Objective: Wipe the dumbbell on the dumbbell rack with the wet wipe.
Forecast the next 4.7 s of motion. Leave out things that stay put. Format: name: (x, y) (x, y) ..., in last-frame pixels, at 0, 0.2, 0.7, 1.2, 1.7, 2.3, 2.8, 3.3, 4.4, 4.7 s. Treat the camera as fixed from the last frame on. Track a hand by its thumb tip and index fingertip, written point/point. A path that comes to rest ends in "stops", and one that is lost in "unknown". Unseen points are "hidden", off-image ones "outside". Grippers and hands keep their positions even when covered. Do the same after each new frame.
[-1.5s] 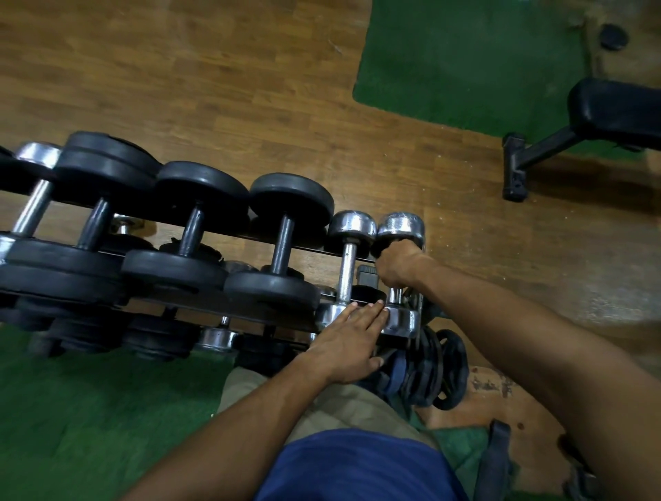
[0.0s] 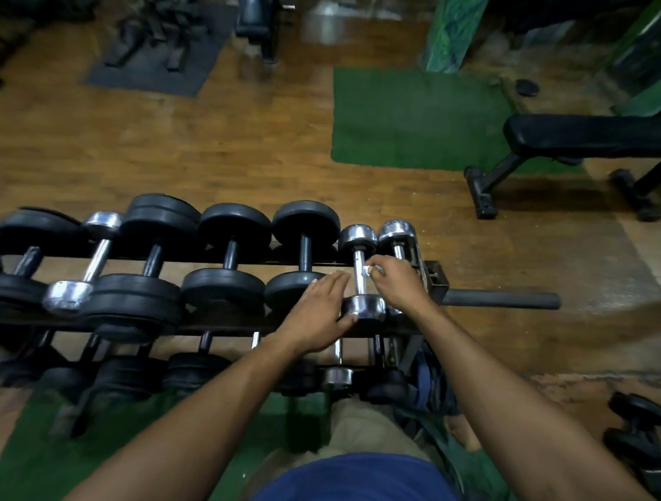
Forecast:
white wet wipe: (369, 272) (322, 261) (105, 286) outside outside outside outside outside (30, 355) (30, 354)
left hand: (357, 312)/(346, 267) (309, 301)/(294, 251) (84, 343)/(37, 292) outside outside outside outside outside (38, 363)/(28, 354) (24, 358)/(27, 354)
right hand: (370, 266)/(366, 270) (323, 255)/(320, 257) (99, 279)/(106, 287) outside outside outside outside outside (35, 355)/(32, 357) (39, 353)/(33, 355)

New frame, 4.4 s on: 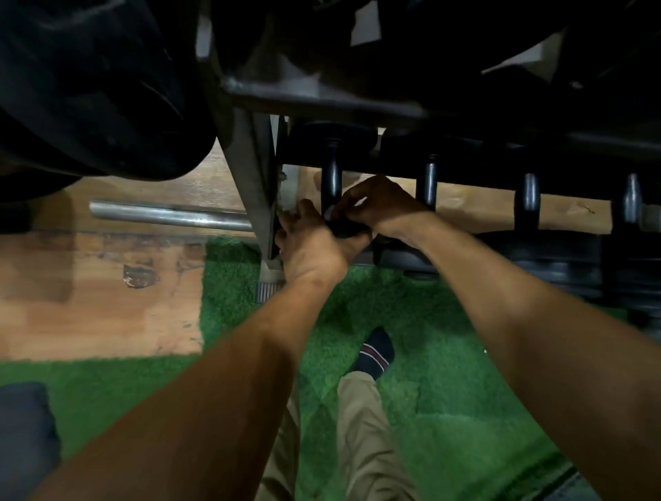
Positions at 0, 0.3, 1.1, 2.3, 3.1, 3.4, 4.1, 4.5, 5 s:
white wet wipe: (333, 213) (329, 211) (333, 180) (342, 181) (340, 206) (344, 200) (348, 196) (348, 178) (344, 165)
left hand: (373, 231)/(315, 210) (378, 225)/(319, 211) (376, 228)/(316, 216) (373, 229)/(316, 216) (372, 229)/(323, 220) (371, 227)/(323, 218) (374, 226)/(317, 216) stops
right hand: (342, 214)/(338, 217) (349, 211)/(336, 213) (334, 171)/(336, 169) (360, 173)/(355, 180) (340, 197)/(345, 209) (342, 207)/(337, 203) (353, 204)/(352, 203) (351, 185)/(344, 180) (344, 177)/(341, 166)

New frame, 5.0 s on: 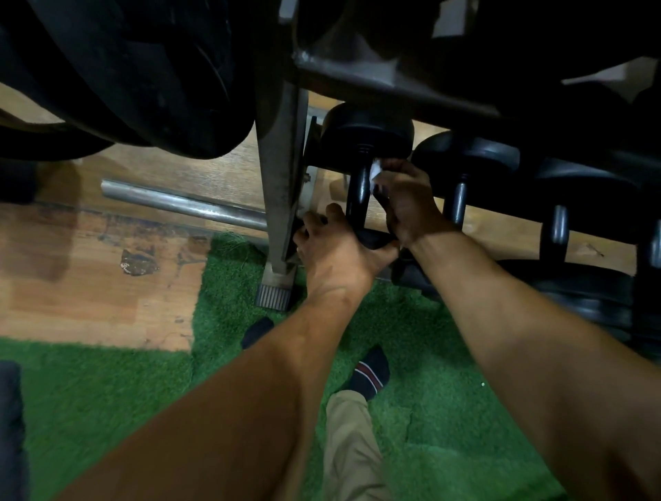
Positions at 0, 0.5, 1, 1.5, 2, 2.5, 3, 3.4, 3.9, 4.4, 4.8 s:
white wet wipe: (375, 172) (353, 176) (339, 192) (336, 191) (329, 207) (352, 191) (377, 173) (378, 202) (359, 197) (339, 192) (346, 171)
left hand: (402, 238)/(338, 220) (405, 237)/(333, 210) (396, 243)/(325, 208) (394, 241)/(308, 206) (394, 244)/(308, 210) (395, 245)/(313, 214) (395, 247)/(315, 213) stops
right hand: (373, 185)/(373, 173) (365, 176)/(352, 159) (344, 189)/(342, 188) (344, 189)/(345, 189) (341, 209)/(344, 214) (345, 217)/(352, 227) (377, 181)/(378, 196) (370, 215)/(356, 214) (367, 215)/(351, 216) (369, 201)/(372, 195) (374, 187)/(363, 174)

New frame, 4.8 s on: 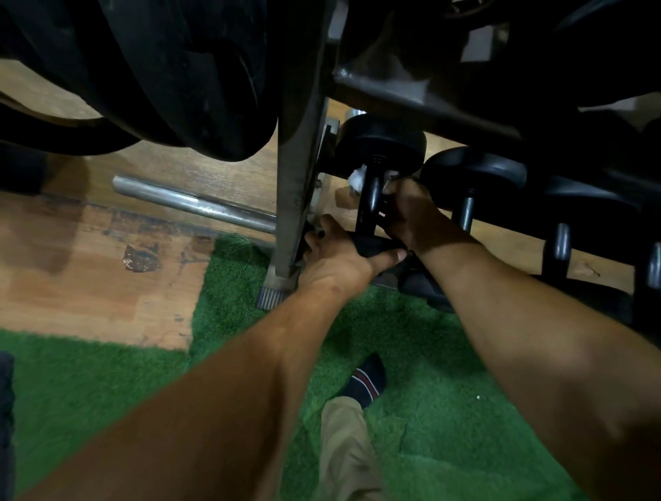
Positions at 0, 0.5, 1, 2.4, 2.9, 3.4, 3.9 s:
white wet wipe: (359, 180) (395, 170) (358, 207) (487, 247) (454, 248) (454, 243) (478, 216)
left hand: (409, 250)/(328, 214) (405, 252)/(326, 216) (404, 250)/(323, 214) (510, 313)/(440, 272) (504, 301)/(431, 264) (499, 302)/(432, 258) (498, 302)/(433, 262)
right hand: (385, 196)/(376, 184) (396, 177)/(393, 180) (365, 207)/(357, 206) (504, 246)/(505, 246) (463, 245)/(465, 250) (468, 250)/(466, 248) (482, 228)/(480, 232)

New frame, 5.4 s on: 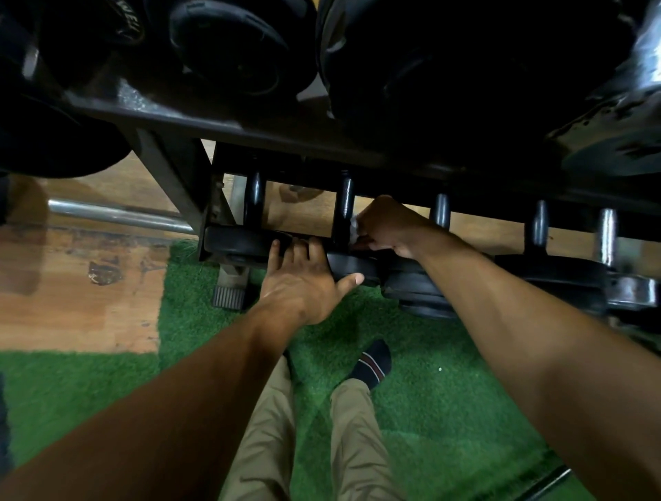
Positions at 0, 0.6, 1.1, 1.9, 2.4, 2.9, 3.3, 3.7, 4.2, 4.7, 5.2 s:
white wet wipe: (354, 228) (358, 210) (360, 195) (325, 211) (328, 224) (331, 238) (351, 240) (412, 227) (476, 228) (442, 228) (446, 211)
left hand: (359, 273)/(311, 241) (358, 272)/(310, 239) (358, 272)/(310, 235) (359, 271)/(314, 241) (358, 270)/(315, 239) (360, 272)/(315, 241) (359, 273)/(313, 243) (360, 272)/(311, 247) (493, 279)/(415, 233) (489, 296)/(414, 234) (490, 297)/(419, 233)
right hand: (360, 228)/(353, 230) (351, 232)/(344, 233) (361, 195)/(362, 192) (333, 195)/(337, 191) unknown

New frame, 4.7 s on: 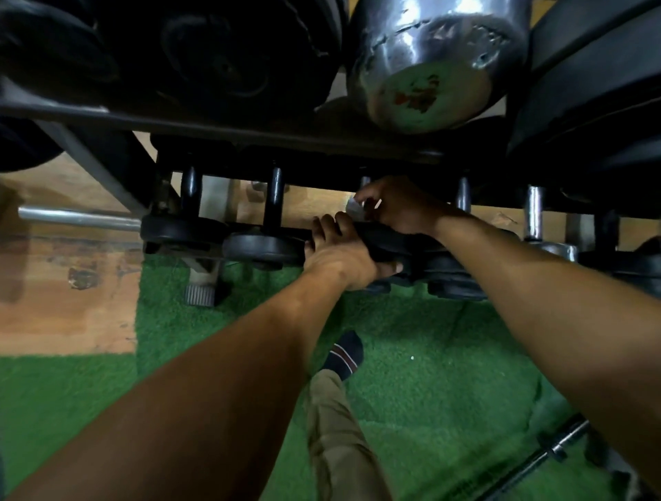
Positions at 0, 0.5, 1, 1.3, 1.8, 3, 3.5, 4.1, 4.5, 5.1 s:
white wet wipe: (357, 207) (359, 190) (348, 214) (348, 184) (357, 176) hidden (378, 190) hidden hidden hidden
right hand: (369, 215)/(370, 220) (362, 197)/(369, 193) (366, 217)/(366, 223) (362, 192)/(361, 192) (370, 182)/(361, 179) (377, 221)/(374, 227) (380, 191)/(380, 183) unknown

